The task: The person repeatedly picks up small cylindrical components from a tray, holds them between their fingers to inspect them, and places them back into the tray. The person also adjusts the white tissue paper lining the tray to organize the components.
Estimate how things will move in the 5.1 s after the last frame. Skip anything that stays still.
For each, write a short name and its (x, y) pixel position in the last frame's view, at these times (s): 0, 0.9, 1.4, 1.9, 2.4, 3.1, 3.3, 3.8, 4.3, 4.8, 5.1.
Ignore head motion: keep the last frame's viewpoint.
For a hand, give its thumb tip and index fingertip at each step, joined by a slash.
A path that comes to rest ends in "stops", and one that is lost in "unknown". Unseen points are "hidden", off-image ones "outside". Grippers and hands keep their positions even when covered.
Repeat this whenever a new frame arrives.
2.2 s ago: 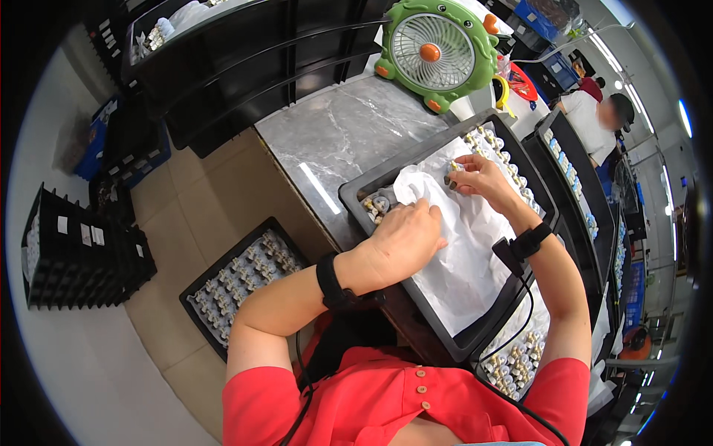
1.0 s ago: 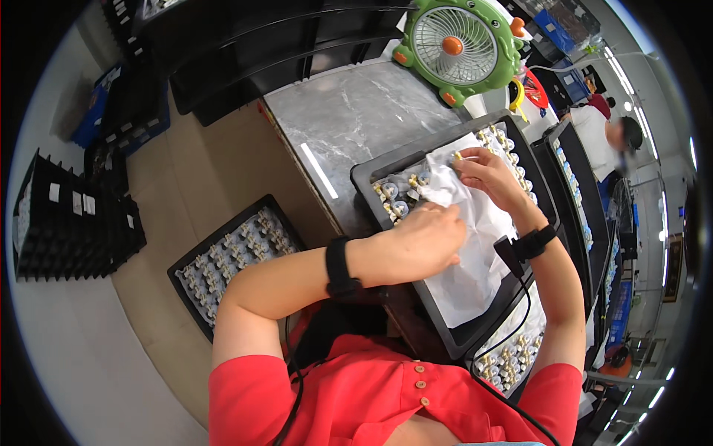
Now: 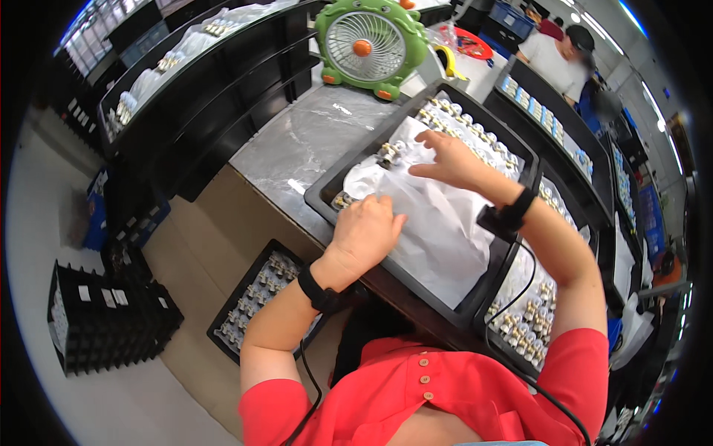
white tissue paper sheet: (423, 217) (445, 203) stops
small white and gold figurine: hidden (530, 279) (557, 240) (541, 235) (539, 230) (536, 231) (533, 230) (541, 234) stops
left hand: (403, 218)/(384, 211) (487, 274)/(487, 245) (502, 228)/(499, 205) (547, 213)/(547, 214) (547, 228)/(538, 205) (539, 220)/(539, 206) (531, 217)/(530, 209) (543, 219)/(542, 224) (540, 216)/(540, 220) (535, 213)/(540, 221) (542, 218)/(541, 214)
right hand: (416, 172)/(423, 143) (529, 289)/(533, 273) (559, 245)/(560, 223) (532, 257)/(550, 212) (528, 253)/(555, 213) (524, 253)/(551, 208) (525, 253)/(554, 208) (528, 256)/(563, 208) (528, 256)/(561, 204) stops

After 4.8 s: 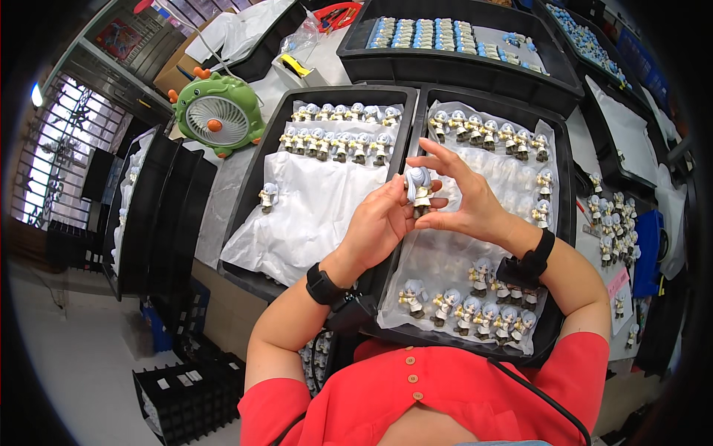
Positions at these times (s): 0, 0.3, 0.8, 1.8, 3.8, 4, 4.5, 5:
small white and gold figurine: (420, 191) (420, 188) (303, 187) (294, 186) (288, 187) (291, 186) (293, 185) hidden
small white and gold figurine: (540, 213) (540, 213) (540, 213) (540, 213) (542, 199) (540, 199) (543, 199) (463, 205)
left hand: (397, 174)/(426, 170) (404, 175)/(423, 162) (311, 188)/(307, 174) (286, 194)/(288, 176) (286, 198)/(281, 181) (285, 195)/(283, 179) (290, 196)/(289, 177) (313, 173)/(297, 148)
right hand: (421, 224)/(423, 139) (424, 223)/(422, 142) (426, 217)/(423, 138) (518, 152)/(507, 119) (545, 210)/(543, 192) (544, 212)/(541, 193) (545, 211)/(543, 190) (471, 209)/(463, 180)

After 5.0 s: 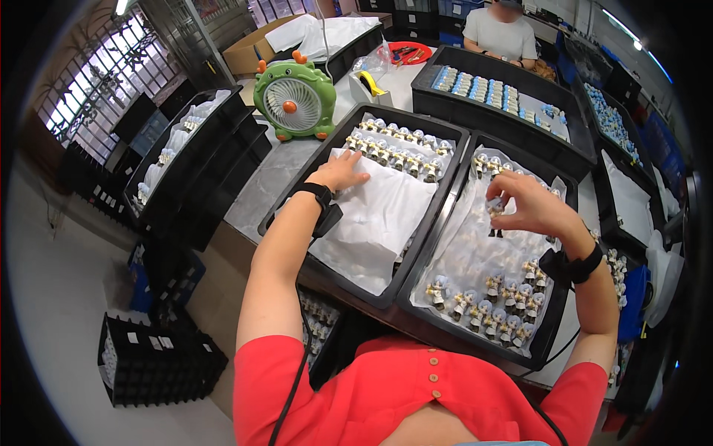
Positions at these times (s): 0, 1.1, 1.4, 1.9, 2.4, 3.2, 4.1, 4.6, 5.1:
small white and gold figurine: (496, 216) (480, 207) (475, 209) (471, 191) stops
left hand: (366, 177)/(356, 153) (353, 169)/(354, 156) (349, 169)/(353, 157) (439, 176)/(441, 160) (467, 198)/(460, 169) (464, 205)/(456, 170) (451, 185)/(453, 173) (454, 188)/(454, 178) (453, 180)/(472, 178)
right hand: (499, 222)/(497, 200) (481, 213)/(479, 193) (475, 215)/(473, 195) (470, 200)/(472, 176) (466, 211)/(468, 168) (458, 216)/(469, 162) (457, 217)/(478, 156) (461, 214)/(477, 157) (458, 220)/(475, 157)

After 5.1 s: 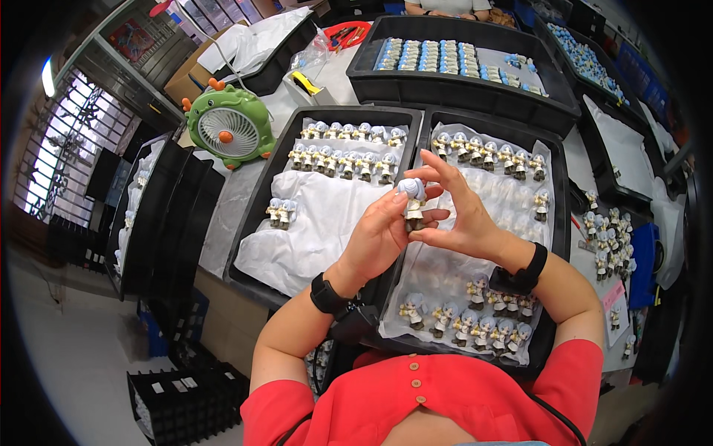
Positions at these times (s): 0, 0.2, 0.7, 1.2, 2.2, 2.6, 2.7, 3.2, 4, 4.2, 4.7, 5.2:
small white and gold figurine: (413, 204) (413, 202) (414, 200) (408, 193) (299, 205) (298, 208) (298, 209) (298, 215) stops
small white and gold figurine: (540, 204) (540, 204) (540, 204) (540, 204) (540, 204) hidden hidden hidden (442, 197) (442, 202) (443, 206) (453, 197)
left hand: (400, 190)/(428, 177) (392, 183)/(428, 175) (389, 180)/(422, 173) (405, 191)/(404, 162) (302, 213)/(299, 196) (323, 199)/(318, 174) (358, 205)/(360, 178) (453, 230)/(459, 211) (424, 183)/(436, 163) (431, 190)/(432, 165) (450, 217)/(431, 167) (429, 201)/(431, 172)
right hand: (420, 232)/(423, 154) (419, 234)/(420, 156) (420, 234)/(413, 173) (424, 219)/(420, 174) (441, 178)/(437, 162) (522, 200)/(523, 181) (528, 212)/(526, 189) (535, 214)/(530, 187) (449, 222)/(452, 141) (451, 224)/(451, 147) (448, 231)/(454, 155) (455, 226)/(479, 138)

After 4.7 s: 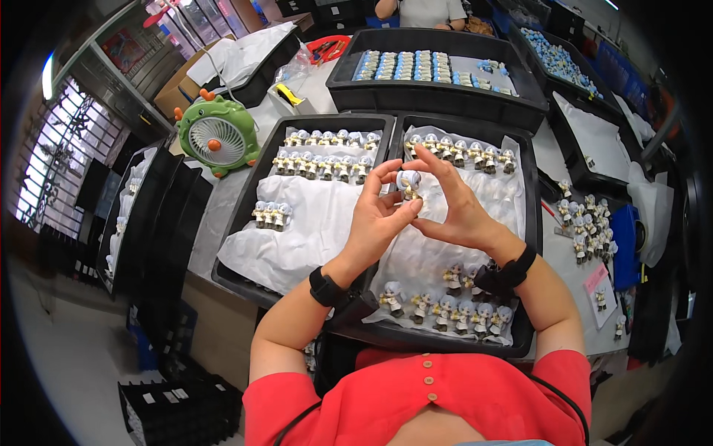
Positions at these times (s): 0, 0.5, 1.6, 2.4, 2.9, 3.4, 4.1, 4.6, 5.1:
small white and gold figurine: (409, 191) (417, 181) (413, 188) (382, 186) (298, 214) stops
small white and gold figurine: (453, 278) (453, 278) (453, 278) (453, 278) (453, 278) (453, 278) (433, 248) (420, 276) (410, 287)
left hand: (419, 204)/(400, 161) (398, 189)/(400, 165) (399, 183)/(413, 165) (378, 188)/(382, 161) (296, 212)/(296, 199) (298, 222)/(298, 203) (415, 208)/(420, 192) (415, 214)/(427, 202) (409, 202)/(409, 189)
right hand: (419, 219)/(417, 146) (424, 211)/(441, 130) (412, 223)/(432, 139) (419, 213)/(432, 140) (424, 196)/(426, 142) (434, 241)/(430, 220) (440, 240)/(427, 216) (421, 215)/(415, 194) (418, 299)/(405, 271)

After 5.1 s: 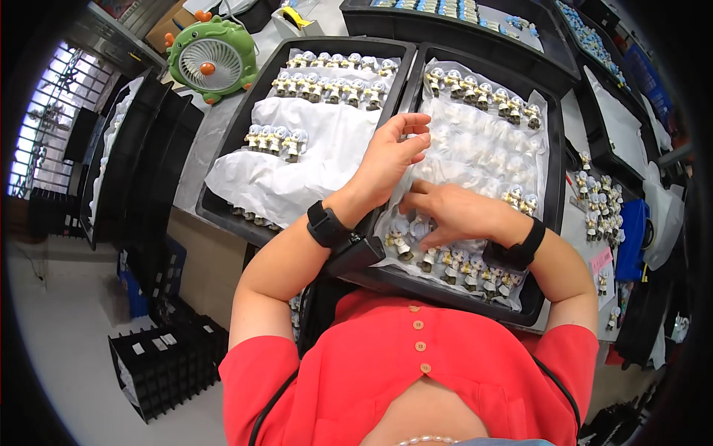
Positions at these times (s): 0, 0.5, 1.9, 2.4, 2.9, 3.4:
small white and gold figurine: (421, 230) (438, 148) (440, 130) (442, 125) (434, 137) (432, 135)
left hand: (431, 134)/(429, 121) (430, 130)/(440, 116) (435, 144)/(421, 103) (418, 128)/(422, 102) (424, 127)/(445, 119) (412, 112)/(447, 115)
right hand: (426, 244)/(415, 211) (454, 138)/(430, 130) (433, 167)/(446, 88) (436, 166)/(455, 81) (429, 173)/(440, 91) (431, 175)/(433, 106)

